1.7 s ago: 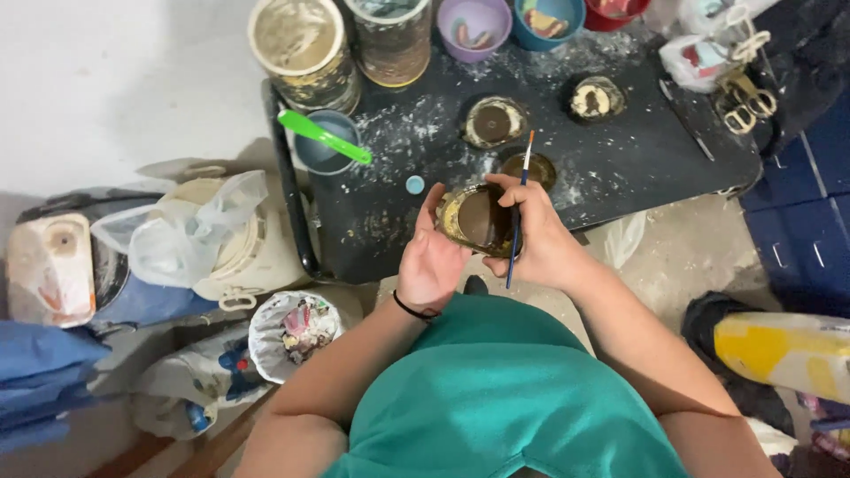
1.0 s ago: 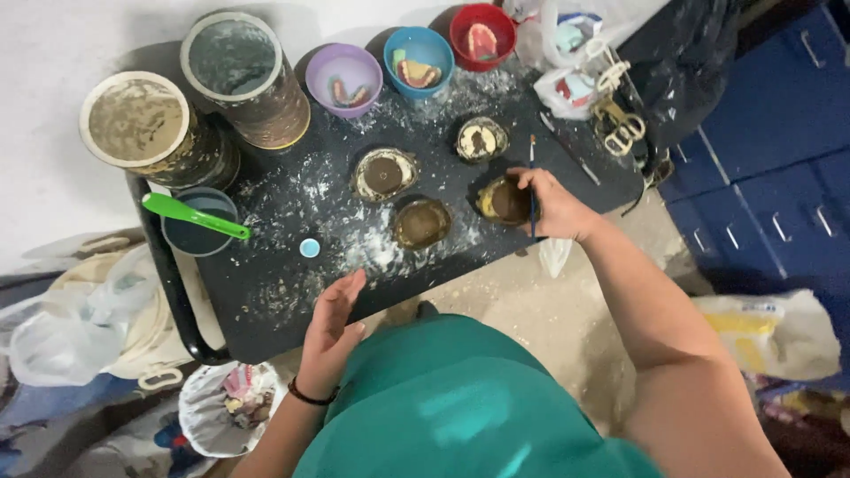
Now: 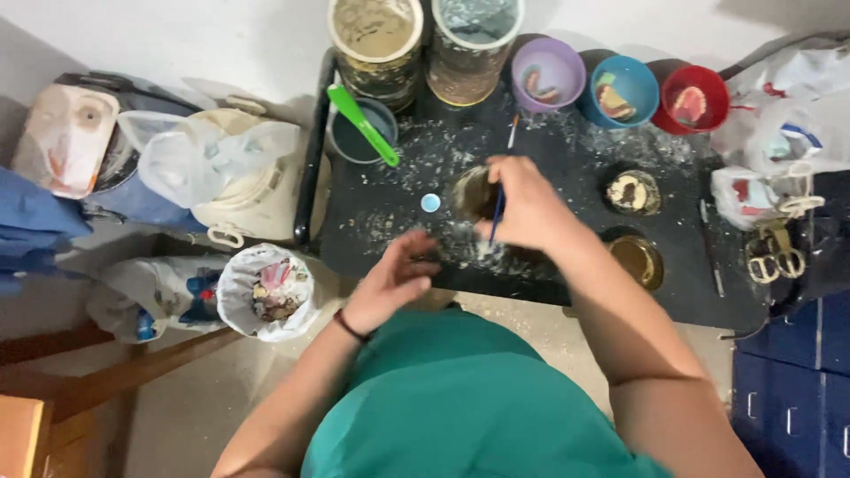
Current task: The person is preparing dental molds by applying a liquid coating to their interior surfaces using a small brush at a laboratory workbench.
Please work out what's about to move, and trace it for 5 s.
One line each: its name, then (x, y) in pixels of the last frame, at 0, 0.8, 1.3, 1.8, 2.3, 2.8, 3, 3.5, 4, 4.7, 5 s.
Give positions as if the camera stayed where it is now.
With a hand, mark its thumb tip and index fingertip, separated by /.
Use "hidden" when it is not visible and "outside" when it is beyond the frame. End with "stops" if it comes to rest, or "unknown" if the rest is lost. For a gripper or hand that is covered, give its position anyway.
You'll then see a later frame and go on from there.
blue-handled paintbrush: (502, 186) (455, 222) (447, 224) (452, 219) (405, 273) (419, 287) (412, 294) (448, 219) (458, 237) (407, 280) (417, 280)
brass dental flask with white plaster ring: (479, 194) (335, 228) (337, 232) (346, 236) (363, 250) (362, 246) (372, 243) (357, 244) (356, 248) (363, 252) (373, 257)
left hand: (431, 286)/(423, 233) (291, 190)/(365, 212) (299, 194)/(357, 214) (320, 209)/(358, 222) (347, 222)/(381, 232) (348, 212)/(380, 228) (350, 211)/(380, 221) (333, 215)/(371, 219) (336, 218)/(374, 229) (344, 225)/(383, 236) (355, 228)/(388, 236)
right hand: (481, 232)/(493, 181) (437, 213)/(435, 208) (435, 214)/(428, 211) (441, 213)/(435, 203) (368, 268)/(362, 272) (391, 282)/(386, 284) (382, 280)/(373, 283) (434, 212)/(431, 209) (427, 220)/(419, 214) (392, 269)/(391, 273) (400, 267)/(396, 269)

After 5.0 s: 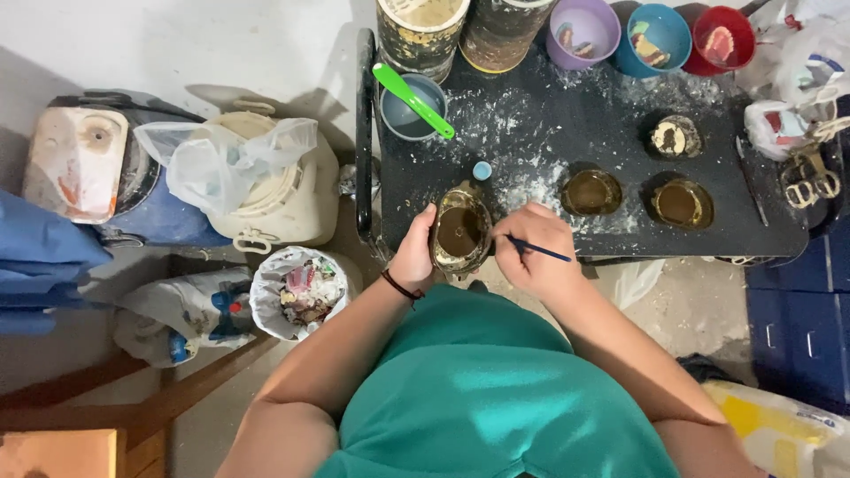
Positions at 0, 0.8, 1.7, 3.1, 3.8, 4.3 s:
blue-handled paintbrush: (519, 243) (523, 229) (531, 173) (494, 242) (501, 246) (516, 215)
brass dental flask with white plaster ring: (460, 230) (461, 229) (444, 221) (452, 228) (458, 233) (463, 232)
left hand: (437, 204)/(469, 208) (438, 205)/(461, 209) (417, 200)/(442, 199) (443, 198)/(463, 217) stops
right hand: (500, 232)/(494, 236) (511, 229)/(502, 236) (525, 171)/(519, 173) (468, 244)/(460, 249) (474, 256)/(470, 265) (506, 218)/(500, 224)

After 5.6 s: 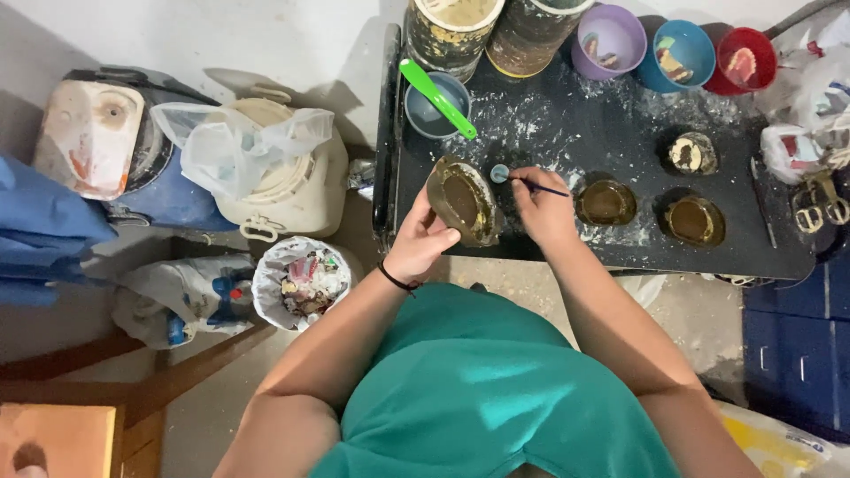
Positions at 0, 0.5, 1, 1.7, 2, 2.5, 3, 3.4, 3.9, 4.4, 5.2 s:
blue-handled paintbrush: (534, 186) (543, 218) (546, 216) (561, 211) (531, 207) (527, 208) (537, 177) (539, 174) (546, 199) (554, 201) (545, 232)
brass dental flask with white plaster ring: (462, 202) (470, 200) (471, 202) (475, 209) (488, 223) (456, 234) (459, 210) (465, 209) (475, 209) (479, 210) (476, 200)
left hand: (458, 231)/(440, 171) (476, 238)/(455, 164) (479, 242)/(455, 164) (487, 237)/(465, 174) (502, 252)/(473, 184) (430, 224)/(461, 200) (439, 219)/(451, 192) (454, 223)/(464, 196) (464, 223)/(469, 189) (475, 226)/(474, 179) (475, 229)/(461, 164)
right hand: (514, 181)/(513, 174) (515, 209)/(510, 214) (518, 212)/(513, 220) (545, 203)/(523, 201) (491, 259)/(516, 209) (497, 249)/(497, 199) (517, 173)/(516, 174) (524, 169)/(519, 176) (518, 186)/(508, 184) (528, 186)/(517, 193) (514, 223)/(514, 231)

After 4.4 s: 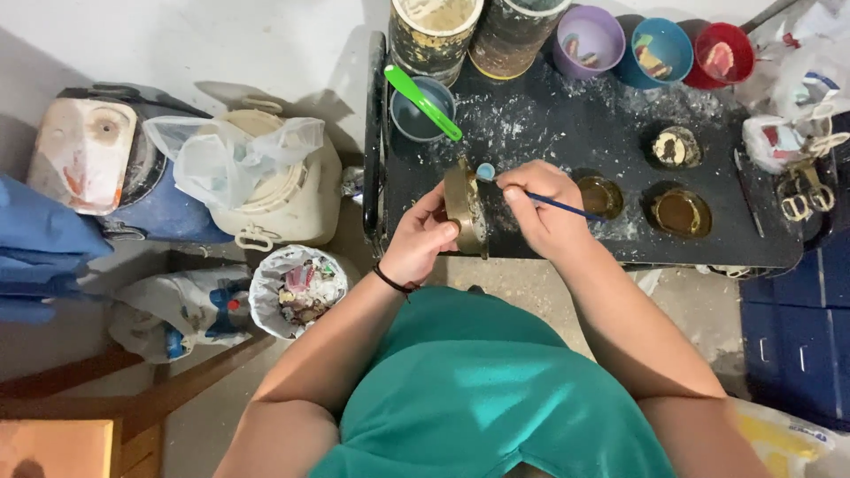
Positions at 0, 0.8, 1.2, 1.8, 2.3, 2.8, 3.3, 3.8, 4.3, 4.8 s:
blue-handled paintbrush: (537, 197) (529, 227) (544, 217) (514, 210) (490, 233) (524, 176) (535, 179) (524, 227) (540, 222) (536, 233)
brass dental flask with white plaster ring: (465, 208) (462, 199) (460, 200) (472, 210) (447, 244) (440, 208) (446, 212) (456, 216) (457, 213) (462, 209)
left hand: (461, 224)/(459, 178) (462, 228)/(446, 164) (464, 237)/(443, 162) (457, 247)/(444, 165) (427, 207)/(468, 216) (419, 196)/(444, 175) (422, 193)/(442, 177) (438, 201)/(444, 193) (450, 204)/(454, 178) (461, 219)/(456, 166)
right hand: (510, 183)/(500, 190) (498, 219)/(499, 228) (510, 208)/(507, 221) (470, 253)/(498, 196) (470, 262)/(466, 237) (509, 174)/(503, 173) (518, 172)/(512, 170) (492, 224)/(494, 235) (500, 219)/(500, 232) (506, 229)/(505, 239)

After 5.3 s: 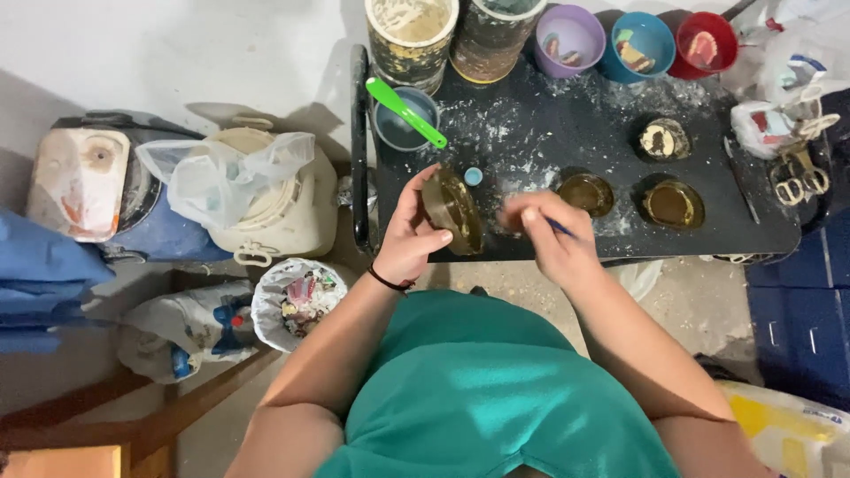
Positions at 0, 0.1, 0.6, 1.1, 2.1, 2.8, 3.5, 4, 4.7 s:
blue-handled paintbrush: (542, 218) (554, 199) (597, 128) (617, 116) (544, 216) (483, 212) (508, 188) (507, 185) (482, 223)
brass dental flask with white plaster ring: (452, 210) (465, 209) (567, 142) (578, 137) stops
brass dental flask with plaster-covered center: (663, 139) (663, 139) (663, 139) (663, 139) (495, 221) (424, 225) (428, 217) (432, 216) (445, 223)
left hand: (456, 234)/(435, 169) (469, 243)/(444, 171) (531, 257)/(505, 185) (529, 253)/(509, 191) (444, 225)/(491, 188) (355, 224)/(419, 180) (387, 181)/(443, 196) (390, 178)/(450, 192) (428, 188)/(443, 186)
right hand: (524, 205)/(502, 210) (490, 224)/(506, 187) (561, 177)/(588, 128) (594, 168)/(616, 121) (498, 260)/(532, 215) (464, 229)/(463, 173) (493, 181)/(486, 180) (491, 177)/(485, 177) (445, 229)/(445, 235)

